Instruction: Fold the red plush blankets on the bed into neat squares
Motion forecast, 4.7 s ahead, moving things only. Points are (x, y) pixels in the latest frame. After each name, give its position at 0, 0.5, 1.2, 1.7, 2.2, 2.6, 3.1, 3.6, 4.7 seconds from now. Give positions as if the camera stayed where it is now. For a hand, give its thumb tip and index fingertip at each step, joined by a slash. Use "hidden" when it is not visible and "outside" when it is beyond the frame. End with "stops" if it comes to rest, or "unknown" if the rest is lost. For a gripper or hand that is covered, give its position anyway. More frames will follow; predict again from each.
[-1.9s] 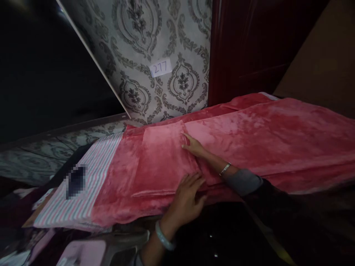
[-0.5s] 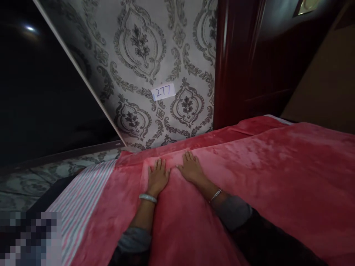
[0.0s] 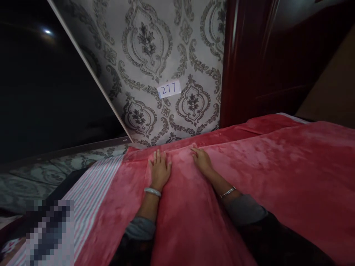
red plush blanket: (244, 185) (243, 183) (260, 190) (265, 187) (278, 205) (277, 209) (273, 204) (264, 201) (274, 199)
left hand: (169, 162)/(165, 153) (171, 162)/(167, 152) (170, 172)/(169, 164) (180, 197)/(178, 180) (161, 247)/(164, 224) outside/(204, 241) outside/(199, 238) (171, 262)/(171, 243) outside/(213, 245)
right hand: (193, 155)/(188, 148) (178, 165)/(180, 152) (191, 175)/(191, 162) (189, 199)/(188, 179) (226, 234)/(212, 213) outside/(226, 230) (239, 264)/(219, 239) (232, 249)/(216, 230) (247, 254)/(226, 249)

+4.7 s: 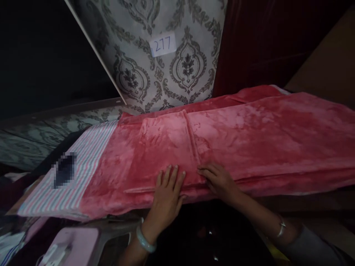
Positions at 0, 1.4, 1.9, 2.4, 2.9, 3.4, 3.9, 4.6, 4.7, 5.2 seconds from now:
red plush blanket: (233, 142) (228, 138) (221, 138) (220, 139) (220, 141) (229, 139) (234, 141) (237, 138) (235, 137) (234, 140)
left hand: (182, 191)/(186, 171) (177, 182)/(182, 166) (158, 121)/(153, 116) (162, 125)/(157, 119) (160, 125)/(156, 120) (163, 130)/(162, 123) (168, 149)/(166, 138) (194, 183)/(200, 164) (196, 185)/(200, 164) (172, 179)/(177, 161)
right hand: (207, 175)/(194, 173) (186, 140)/(180, 138) (180, 120)/(181, 112) (182, 118)/(179, 115) (169, 125)/(174, 118) (175, 129)/(176, 121) (186, 147)/(184, 135) (204, 169)/(195, 163) (206, 167)/(197, 162) (182, 158)/(176, 144)

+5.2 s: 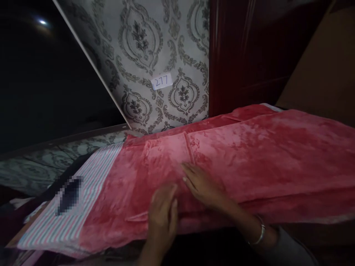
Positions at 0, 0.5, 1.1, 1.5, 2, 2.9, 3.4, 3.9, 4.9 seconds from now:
red plush blanket: (230, 161) (225, 162) (222, 163) (226, 162) (222, 157) (229, 150) (228, 148) (231, 146) (211, 161)
left hand: (174, 204)/(176, 185) (167, 199)/(165, 182) (167, 202)/(171, 188) (165, 206)/(170, 192) (170, 184)/(172, 171) (198, 152)/(196, 144) (198, 153)/(196, 146) (200, 147)/(199, 145) (209, 135)/(204, 137)
right hand: (183, 180)/(177, 166) (180, 196)/(173, 181) (168, 176)/(166, 162) (173, 190)/(170, 176) (211, 172)/(206, 158) outside unknown

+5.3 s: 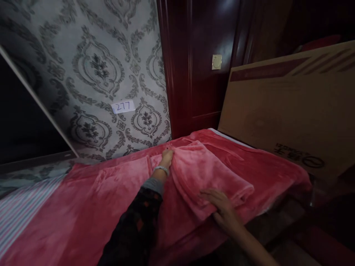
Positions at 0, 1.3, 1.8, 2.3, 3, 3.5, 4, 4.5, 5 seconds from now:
red plush blanket: (169, 192) (164, 196) (165, 196) (164, 196) (162, 191) (162, 186) (160, 188) stops
left hand: (172, 145)/(172, 148) (163, 153)/(160, 155) unknown
right hand: (212, 210)/(196, 196) (202, 151)/(200, 146) (194, 148)/(193, 147) (205, 160)/(203, 155) (233, 189)/(229, 174) (243, 198)/(227, 183) (243, 196)/(230, 182) (221, 211)/(210, 201) (198, 203)/(194, 208)

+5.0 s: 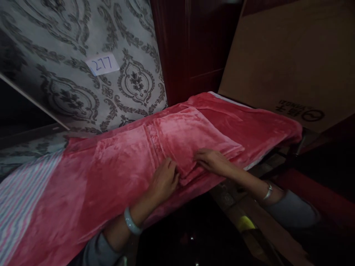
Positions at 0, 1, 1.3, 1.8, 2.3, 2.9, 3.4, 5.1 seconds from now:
red plush blanket: (161, 151) (162, 150) (161, 151) (161, 151) (159, 151) (157, 154) (158, 153) (159, 160)
left hand: (174, 173)/(177, 173) (177, 167)/(179, 169) (175, 165)/(178, 166) (177, 166)/(181, 167) (175, 175)/(181, 174) (176, 174)/(182, 171) (179, 174)/(181, 174) unknown
right hand: (195, 160)/(191, 164) (214, 153)/(210, 153) (215, 150)/(210, 150) (206, 156)/(201, 156) (208, 149)/(203, 150) (195, 127)/(189, 121) (189, 172)/(186, 160) (181, 182)/(171, 170)

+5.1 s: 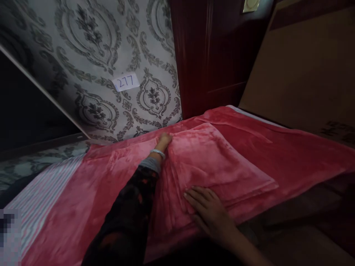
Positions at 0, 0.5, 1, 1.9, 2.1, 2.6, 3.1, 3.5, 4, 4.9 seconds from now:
red plush blanket: (169, 181) (172, 175) (176, 167) (177, 170) (174, 170) (173, 172) (172, 172) (174, 176) (171, 176) (172, 173)
right hand: (193, 212)/(182, 195) (191, 213)/(181, 200) (188, 203)/(182, 197) (213, 198)/(201, 185) (225, 175)/(223, 158) (220, 138)/(215, 129) (201, 132)/(201, 128) (201, 130)/(202, 126) (198, 133)/(199, 129) (206, 144)/(204, 136)

